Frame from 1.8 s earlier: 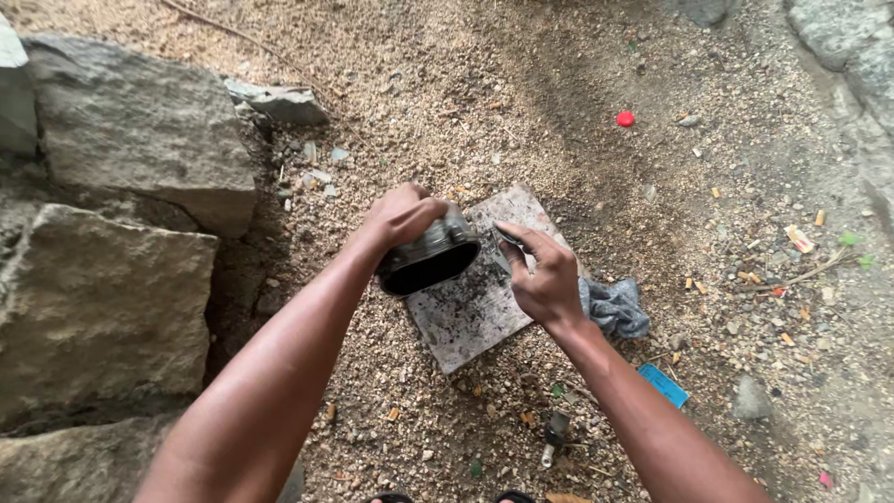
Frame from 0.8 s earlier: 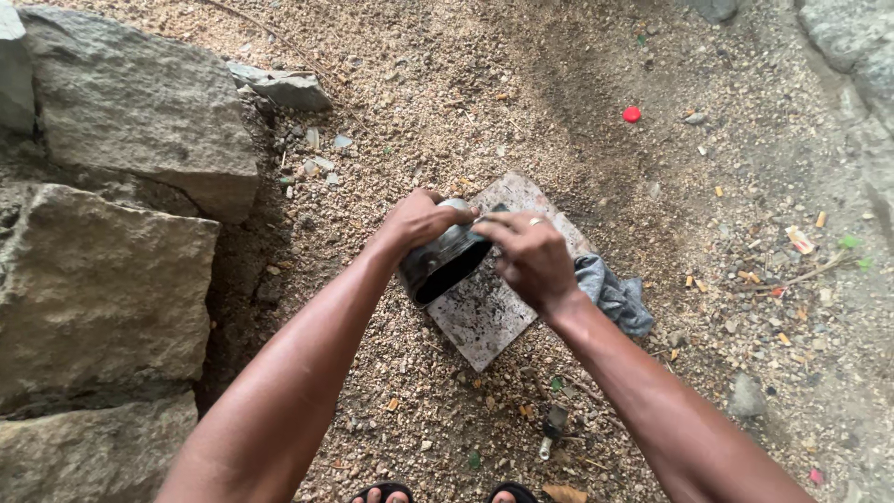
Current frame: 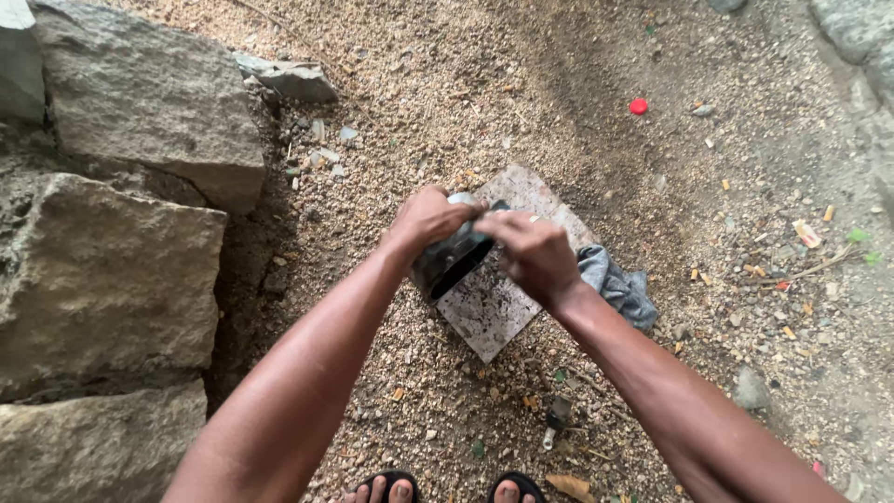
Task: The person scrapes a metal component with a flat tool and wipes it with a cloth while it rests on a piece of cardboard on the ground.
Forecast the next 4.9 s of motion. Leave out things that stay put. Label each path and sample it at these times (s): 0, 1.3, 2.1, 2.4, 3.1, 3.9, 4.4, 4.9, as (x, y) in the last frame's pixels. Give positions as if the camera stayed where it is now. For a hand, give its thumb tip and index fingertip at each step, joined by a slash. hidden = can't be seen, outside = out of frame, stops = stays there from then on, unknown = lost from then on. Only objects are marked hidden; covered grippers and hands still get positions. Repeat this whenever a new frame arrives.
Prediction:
gray metal cover: (451, 254) (467, 264) (480, 269) (479, 272) (486, 274) (484, 274) (483, 274) (492, 277)
small flat blue-black scraping piece: (499, 210) (519, 219) (533, 216) (538, 216) (533, 216) (531, 211) (546, 202) (551, 205)
left hand: (482, 208)/(456, 226) (498, 210)/(447, 204) (506, 215)/(454, 208) (510, 215)/(450, 200) (515, 216)/(473, 216) (504, 212)/(482, 229) (506, 207)/(478, 233) (527, 210)/(463, 206)
right hand: (496, 225)/(472, 231) (532, 220)/(512, 217) (533, 203)/(538, 212) (555, 200)/(551, 216) (538, 191)/(535, 208) (539, 192)/(541, 209) (548, 194)/(548, 207) (553, 193)/(556, 214)

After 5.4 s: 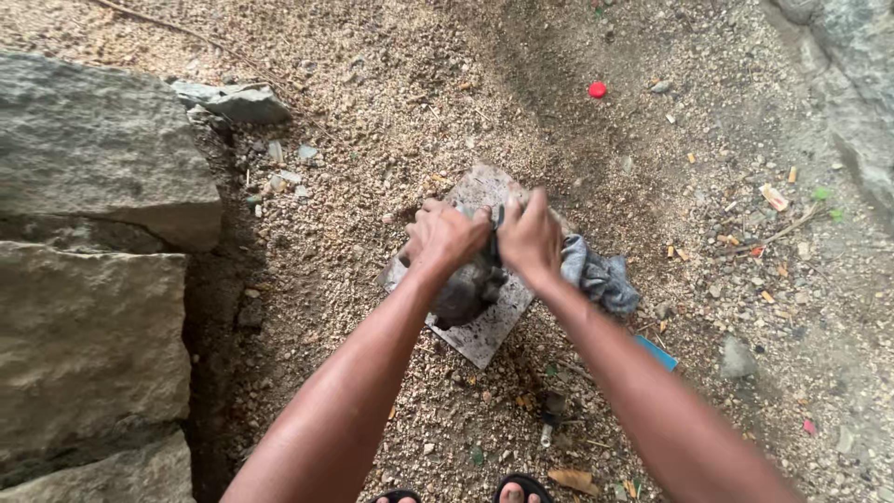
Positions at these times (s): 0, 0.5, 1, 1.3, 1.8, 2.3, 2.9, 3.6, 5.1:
gray metal cover: (467, 281) (465, 279) (461, 276) (461, 279) (459, 277) (456, 277) (458, 278) (462, 276) (474, 244)
small flat blue-black scraping piece: (500, 217) (503, 198) (499, 208) (501, 208) (494, 214) (493, 207) (510, 201) (531, 193) (525, 242)
left hand: (483, 209)/(434, 215) (478, 207)/(427, 209) (485, 211)/(439, 217) (485, 207)/(452, 234) (485, 207)/(446, 228) (482, 206)/(455, 236) (482, 210)/(453, 238) (497, 227)/(447, 238) (482, 252)/(468, 180)
right hand: (515, 192)/(518, 207) (513, 185)/(521, 197) (517, 189)/(520, 200) (515, 183)/(519, 196) (507, 199)/(520, 201) (511, 193)/(521, 197) (511, 201)/(527, 204) (534, 192)/(535, 214) (540, 218)/(539, 228)

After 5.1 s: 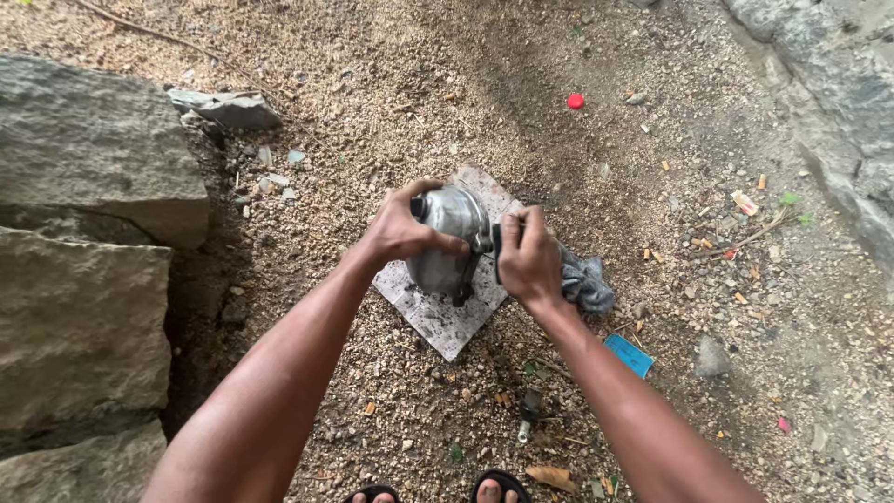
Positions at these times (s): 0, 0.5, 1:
small flat blue-black scraping piece: (497, 242) (480, 229) (478, 199)
right hand: (510, 218)/(511, 228) (493, 202)/(494, 216) (487, 182)/(494, 193)

